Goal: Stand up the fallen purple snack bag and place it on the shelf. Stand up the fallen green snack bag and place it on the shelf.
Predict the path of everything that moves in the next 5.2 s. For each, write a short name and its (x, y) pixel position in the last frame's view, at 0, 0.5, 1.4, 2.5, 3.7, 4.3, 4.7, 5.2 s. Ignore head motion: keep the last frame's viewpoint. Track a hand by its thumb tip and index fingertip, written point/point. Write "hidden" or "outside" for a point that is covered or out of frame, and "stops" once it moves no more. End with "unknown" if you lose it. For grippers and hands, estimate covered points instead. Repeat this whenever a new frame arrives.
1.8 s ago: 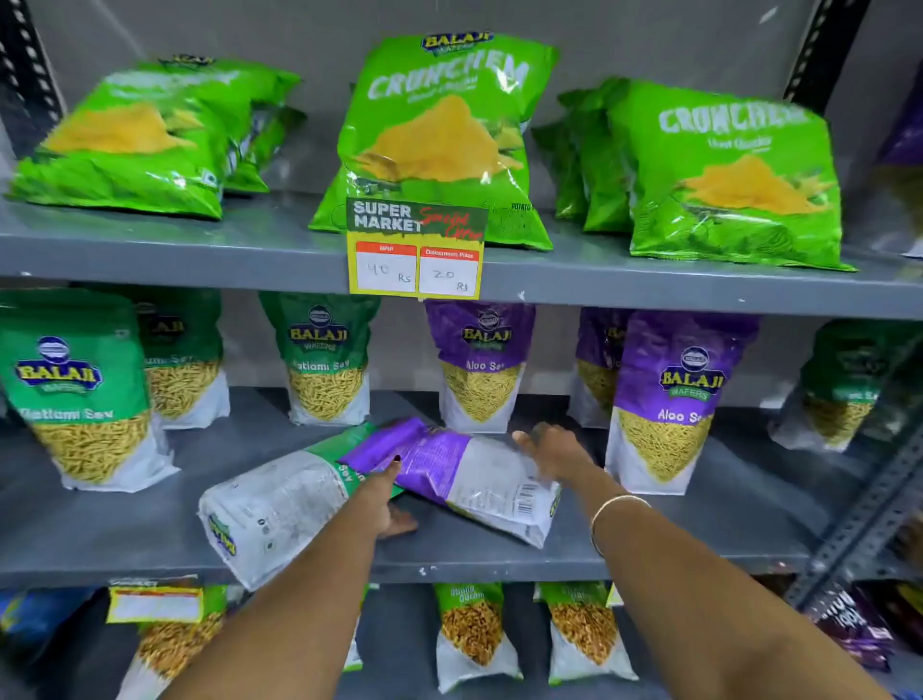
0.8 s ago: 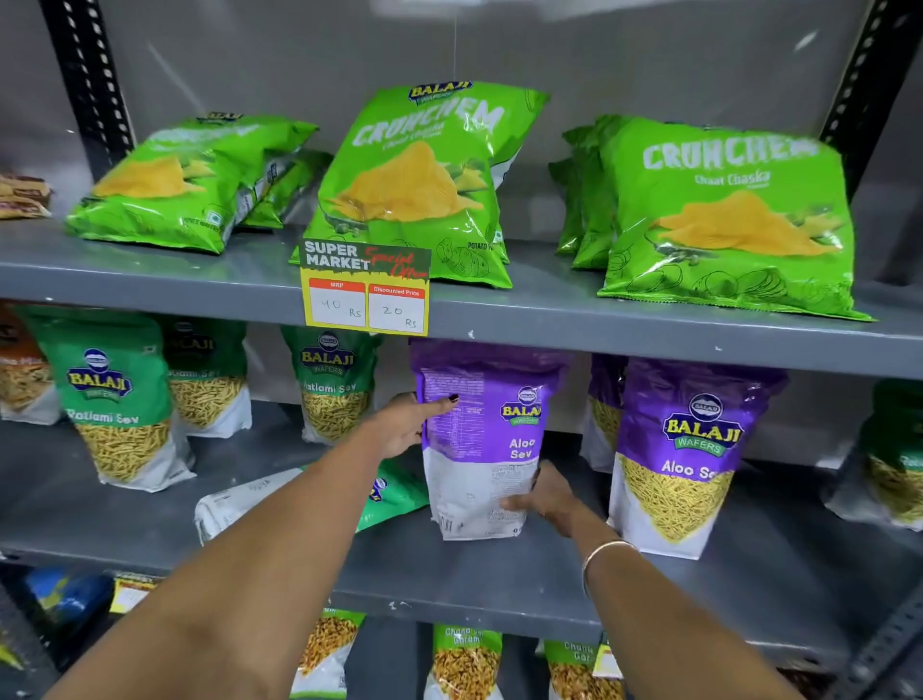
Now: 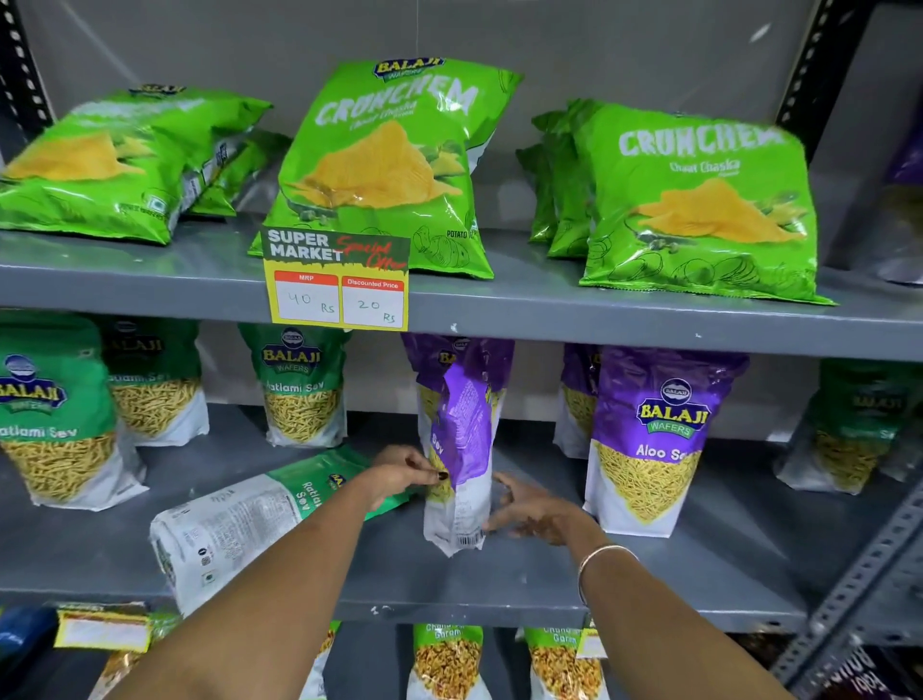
purple Aloo Sev snack bag: (461, 450) (483, 442) (499, 436) stops
green Ratlami Sev snack bag: (263, 524) (263, 524) (281, 523) (240, 443) (256, 435) (295, 429) (300, 423) (301, 420)
left hand: (437, 483)/(432, 472) (457, 481)/(443, 464) (320, 462)/(300, 453) (218, 489)/(221, 464) (239, 485)/(245, 457) (257, 473)/(261, 458) (271, 479)/(265, 457) (148, 480)/(135, 499)
right hand: (483, 529)/(476, 482) (504, 505)/(502, 479) (469, 544)/(481, 549) (322, 401)/(331, 392) (269, 509)/(292, 461) (317, 490)/(349, 438) (315, 482)/(349, 437) (257, 533)/(277, 527)

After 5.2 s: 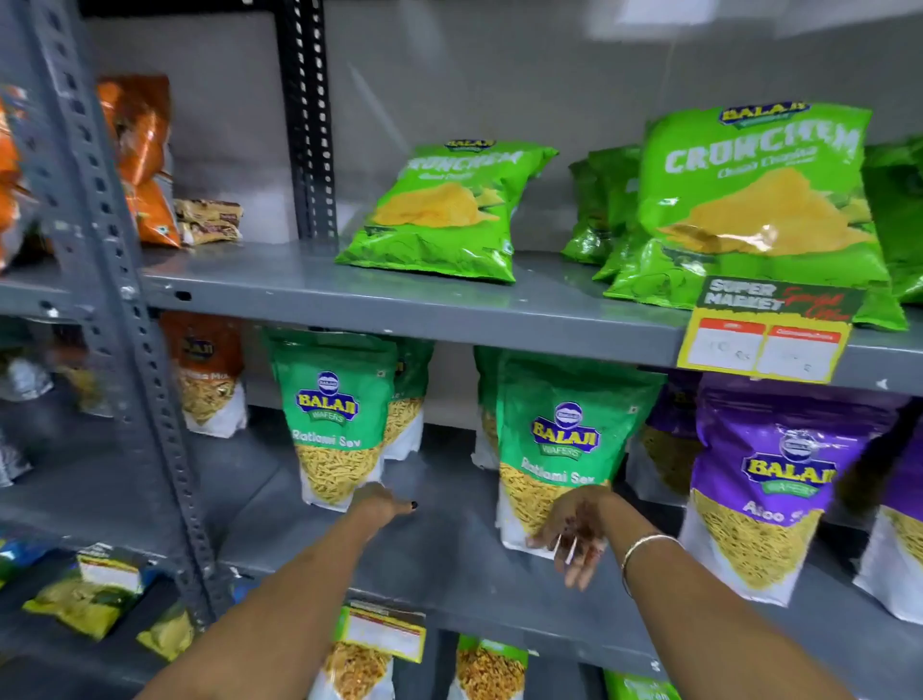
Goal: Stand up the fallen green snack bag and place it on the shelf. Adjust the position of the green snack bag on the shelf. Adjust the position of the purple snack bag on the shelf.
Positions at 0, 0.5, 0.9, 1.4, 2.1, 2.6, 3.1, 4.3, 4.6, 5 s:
purple Aloo Sev snack bag: (774, 494) (774, 494) (774, 494) (774, 494) (774, 494) (774, 494) (774, 494) (774, 494) (766, 488) (794, 525)
green Ratlami Sev snack bag: (562, 452) (562, 452) (562, 452) (562, 452) (562, 452) (560, 453) (540, 485) (517, 500) stops
green Ratlami Sev snack bag: (333, 419) (338, 419) (330, 438) (317, 461) (305, 470) stops
left hand: (418, 495)/(403, 511) (316, 493)/(310, 461) (303, 512)/(299, 496) (283, 536)/(283, 515) (331, 588)/(300, 604) (525, 523)/(507, 490) (504, 562)/(482, 537) (688, 578)/(643, 547) (735, 558)/(710, 517) (779, 613)/(728, 569)
right hand: (540, 564)/(546, 559) (347, 479)/(381, 457) (328, 492)/(362, 476) (306, 516)/(344, 505) (433, 539)/(475, 536) (566, 534)/(591, 502) (535, 577)/(569, 526) (773, 574)/(840, 565) (785, 576)/(764, 533) (818, 620)/(791, 562)

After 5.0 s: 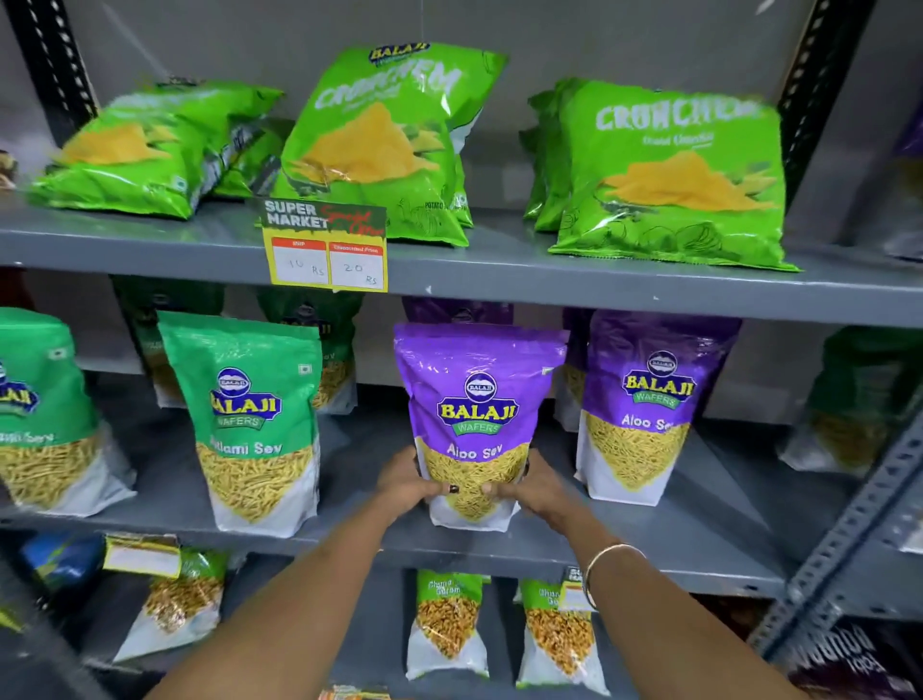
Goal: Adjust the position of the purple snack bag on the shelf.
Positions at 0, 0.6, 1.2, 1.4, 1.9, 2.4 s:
purple Aloo Sev snack bag: (646, 407) (646, 407) (646, 407) (642, 410) (664, 433) (681, 460)
left hand: (456, 496)/(439, 469) (454, 519)/(438, 475) (589, 499)/(560, 496) (642, 463)/(574, 442) (625, 501)/(623, 488) (646, 528)/(613, 515)
right hand: (470, 496)/(493, 459) (486, 517)/(496, 474) (641, 469)/(695, 459) (648, 465)/(666, 456) (680, 510)/(667, 468) (690, 539)/(692, 497)

